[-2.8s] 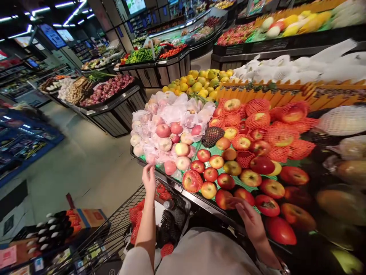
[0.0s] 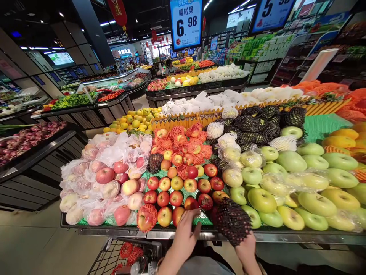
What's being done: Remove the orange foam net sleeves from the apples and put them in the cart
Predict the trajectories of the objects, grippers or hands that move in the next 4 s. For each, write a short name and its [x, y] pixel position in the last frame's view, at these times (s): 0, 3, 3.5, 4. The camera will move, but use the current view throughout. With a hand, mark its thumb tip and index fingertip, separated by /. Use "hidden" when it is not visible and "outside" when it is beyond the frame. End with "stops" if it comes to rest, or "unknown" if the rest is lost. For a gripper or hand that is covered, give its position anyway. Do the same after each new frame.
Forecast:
left hand: [200, 222]/[201, 212] [146, 163]/[145, 163] [149, 168]/[149, 164] [157, 170]/[155, 160]

